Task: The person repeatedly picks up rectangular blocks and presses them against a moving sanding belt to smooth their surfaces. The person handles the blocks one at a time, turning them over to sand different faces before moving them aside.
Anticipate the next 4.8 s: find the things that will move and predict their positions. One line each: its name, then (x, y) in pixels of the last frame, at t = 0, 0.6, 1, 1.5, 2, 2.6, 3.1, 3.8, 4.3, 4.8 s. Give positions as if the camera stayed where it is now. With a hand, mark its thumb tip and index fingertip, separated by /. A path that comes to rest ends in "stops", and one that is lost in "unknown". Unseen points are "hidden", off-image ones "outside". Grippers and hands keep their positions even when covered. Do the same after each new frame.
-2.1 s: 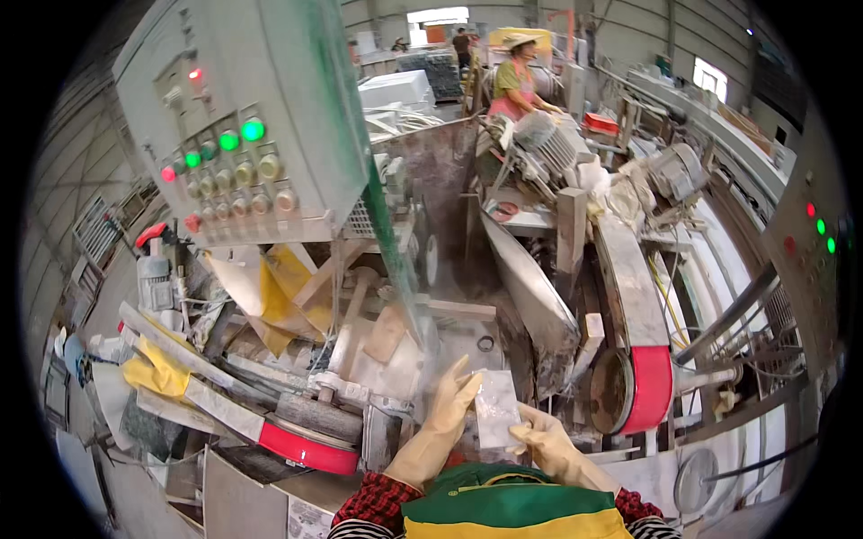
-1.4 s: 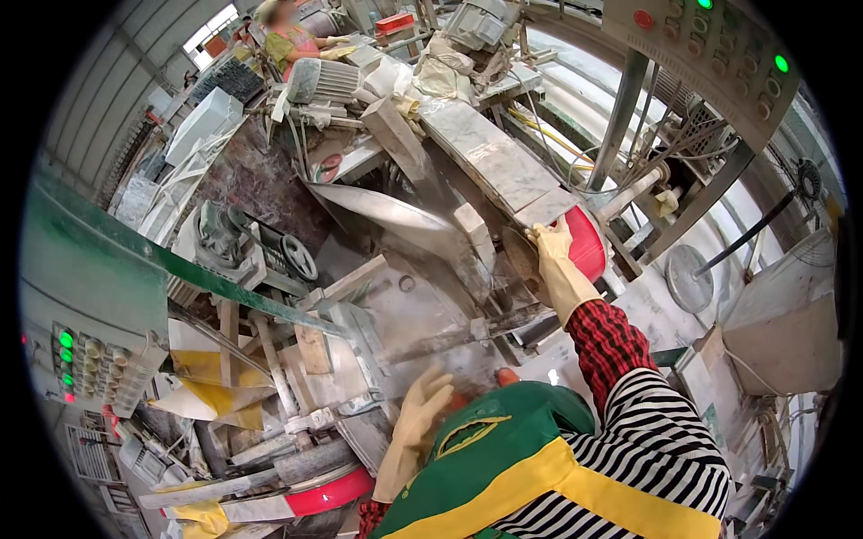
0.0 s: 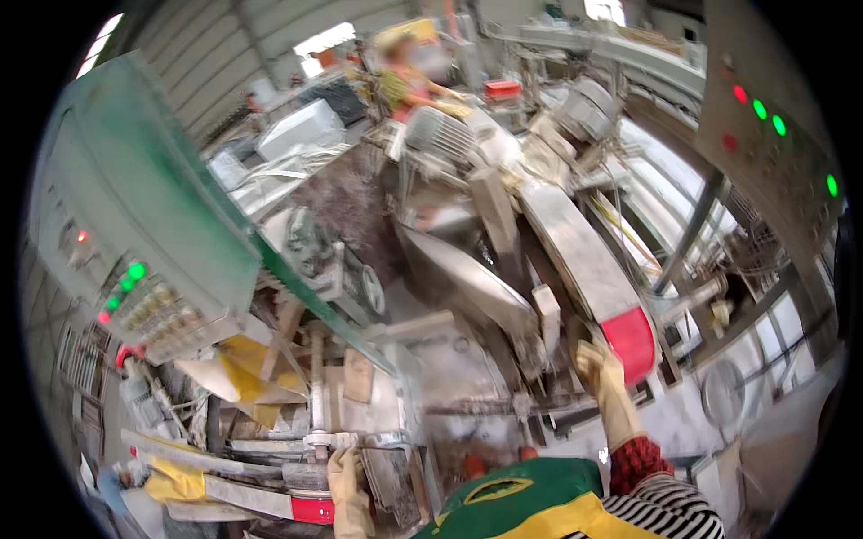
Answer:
small pale rectangular stone block: hidden hidden hidden hidden hidden (337, 461) (404, 424) (430, 422) (445, 418) (485, 399)
left hand: (351, 452)/(346, 447) (280, 489)/(259, 497) (281, 500)/(263, 501) (311, 493)/(289, 495) (323, 512)/(307, 501) (388, 435)/(357, 422) (392, 430)/(405, 423) (417, 427)/(430, 423) (442, 432)/(445, 422) (475, 434)/(479, 426)
right hand: (589, 349)/(590, 338) (570, 420)/(568, 421) (515, 432)/(515, 435) (465, 438)/(469, 442) (398, 468)/(405, 475) (389, 419)/(385, 419) (410, 416)/(410, 402) (443, 418)/(443, 395) (471, 442)/(455, 415) (504, 423)/(494, 399)

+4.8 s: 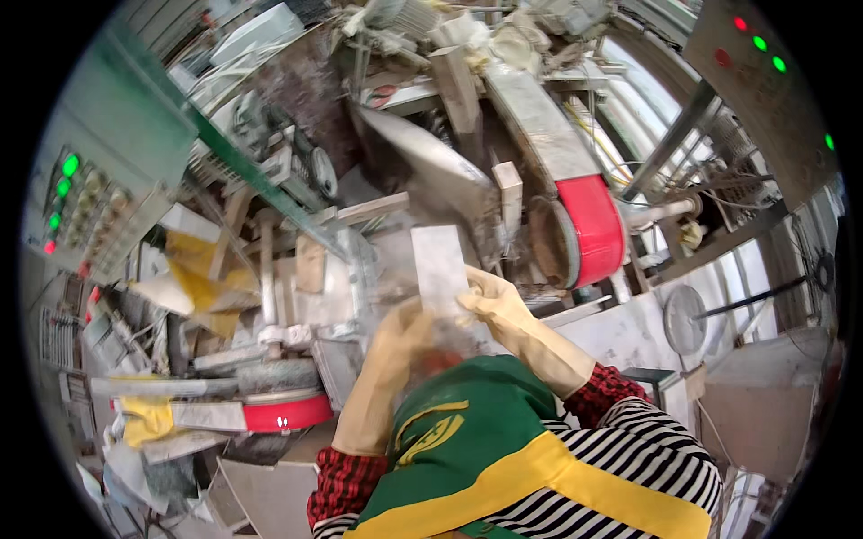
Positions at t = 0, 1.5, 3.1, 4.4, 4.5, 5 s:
small pale rectangular stone block: (440, 269) (331, 346) (556, 209) hidden hidden hidden
left hand: (428, 312)/(433, 303) (360, 365)/(354, 357) (264, 397)/(247, 404) (270, 379)/(251, 369) (268, 383)/(249, 373) (244, 377)/(241, 373)
right hand: (461, 298)/(450, 271) (339, 347)/(328, 329) (566, 214)/(565, 204) (382, 251)/(378, 236) (308, 317)/(297, 305) (243, 421)/(222, 396)

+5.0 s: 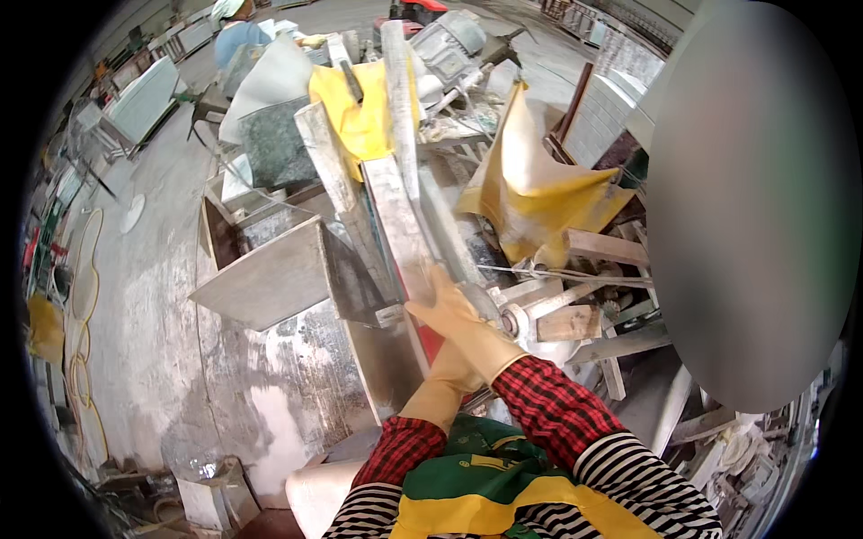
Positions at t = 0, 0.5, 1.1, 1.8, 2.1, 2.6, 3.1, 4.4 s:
small pale rectangular stone block: (418, 282) (440, 291) (617, 440) outside outside outside hidden hidden
left hand: (502, 334)/(498, 320) (497, 353)/(495, 341) (484, 367)/(491, 345) (442, 314)/(433, 289) (445, 319)/(438, 295) (454, 344)/(450, 322) (476, 356)/(474, 330) (500, 337)/(497, 323)
right hand: (418, 307)/(440, 267) (451, 302)/(463, 269) (621, 455)/(620, 446) outside outside outside (613, 532)/(620, 533) (419, 288)/(442, 250)

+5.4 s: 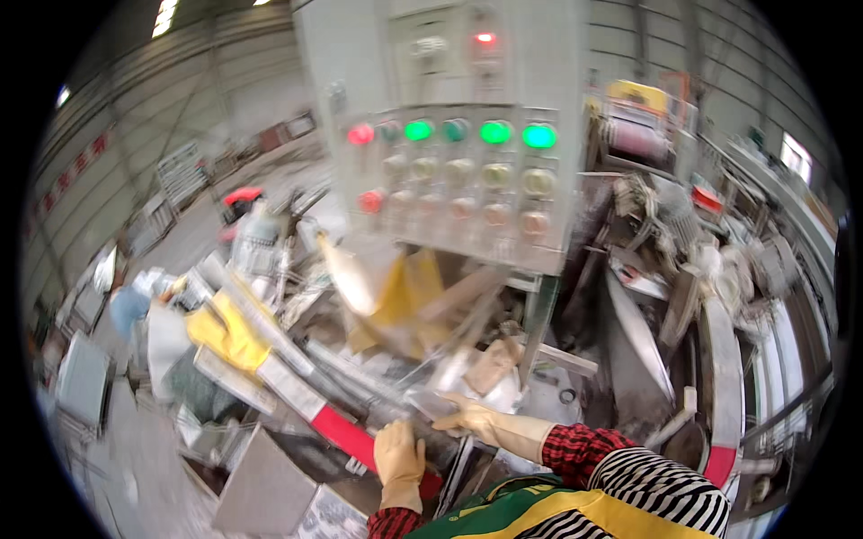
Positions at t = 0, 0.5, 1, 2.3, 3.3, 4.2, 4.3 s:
small pale rectangular stone block: (433, 404) (557, 416) (581, 437) (581, 430) (711, 435) (712, 445) (704, 442)
left hand: (421, 443)/(410, 428) (546, 424)/(545, 423) (581, 434)/(582, 431) (575, 434)/(571, 420) (529, 447)/(522, 447) stops
right hand: (433, 426)/(436, 398) (557, 425)/(567, 403) (599, 408)/(596, 395) (593, 442)/(583, 427) (697, 441)/(715, 440) (706, 442)/(717, 450) (696, 445)/(714, 445)

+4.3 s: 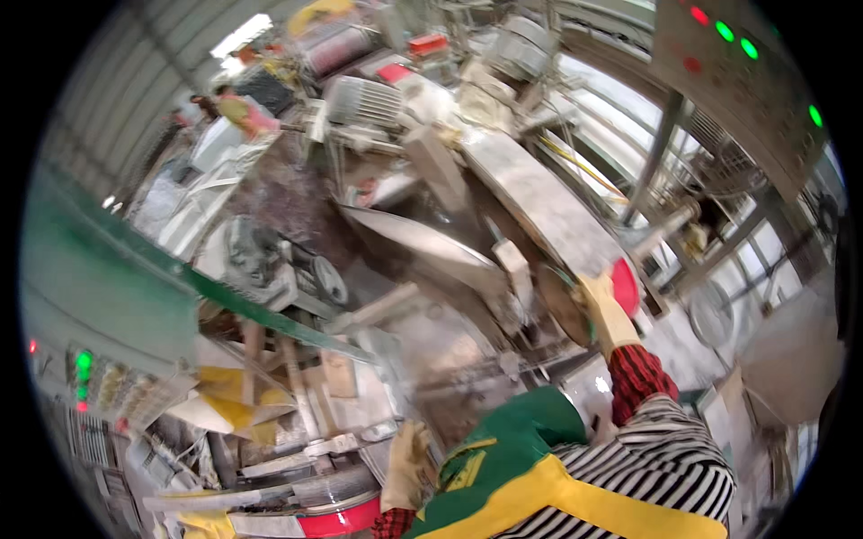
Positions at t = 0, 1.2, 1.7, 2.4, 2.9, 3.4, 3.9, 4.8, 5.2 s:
small pale rectangular stone block: hidden hidden (293, 510) (294, 513) (308, 452) (354, 417) (362, 446) (356, 456) (391, 381)
left hand: (412, 418)/(416, 417) (315, 487)/(299, 483) (311, 486)/(302, 481) (323, 484)/(315, 479) (326, 487)/(320, 487) (331, 452)/(329, 442) (338, 484)/(339, 461) (326, 454)/(332, 437) (380, 446)/(374, 423)
right hand: (587, 269)/(610, 252) (358, 449)/(341, 444) (309, 516)/(284, 499) (315, 522)/(285, 503) (320, 465)/(301, 441) (349, 416)/(345, 411) (359, 417)/(352, 395) (365, 454)/(360, 454) (402, 385)/(395, 372)

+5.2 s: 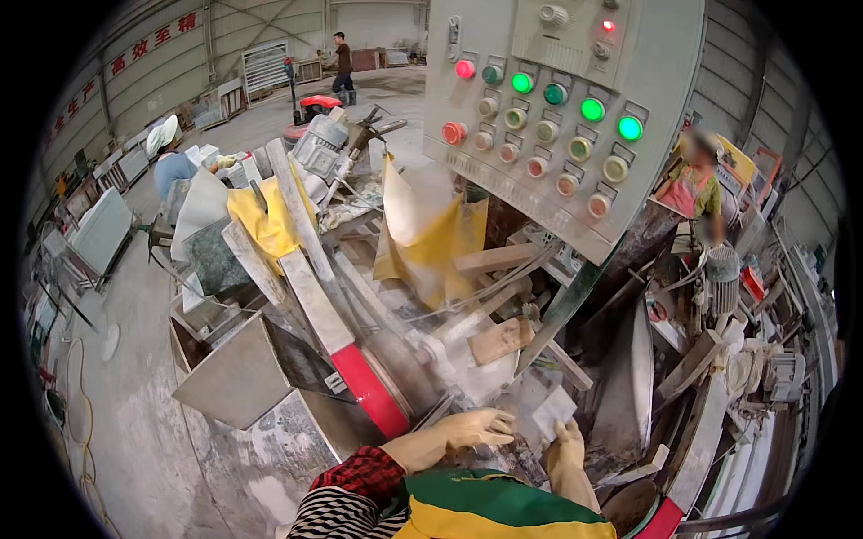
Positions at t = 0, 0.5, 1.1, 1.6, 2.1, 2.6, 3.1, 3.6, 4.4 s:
small pale rectangular stone block: (554, 412) (655, 501) (666, 520) hidden hidden hidden hidden hidden hidden
small pale rectangular stone block: hidden hidden hidden hidden hidden (349, 347) (352, 344) (537, 400) (657, 528)
left hand: (503, 428)/(508, 411) (391, 378)/(388, 352) (389, 373)/(390, 346) (418, 393)/(413, 366) (421, 386)/(424, 366) (423, 380)/(425, 359) (423, 381)/(425, 368) (428, 391)/(431, 377) (373, 360)/(370, 341)
right hand: (559, 424)/(561, 412) (642, 509)/(660, 511) (660, 517)/(668, 521) (651, 522)/(654, 523) (530, 406)/(534, 387) (354, 367)/(357, 333) (358, 369)/(360, 327) (538, 400)/(540, 393) (654, 530)/(663, 536)

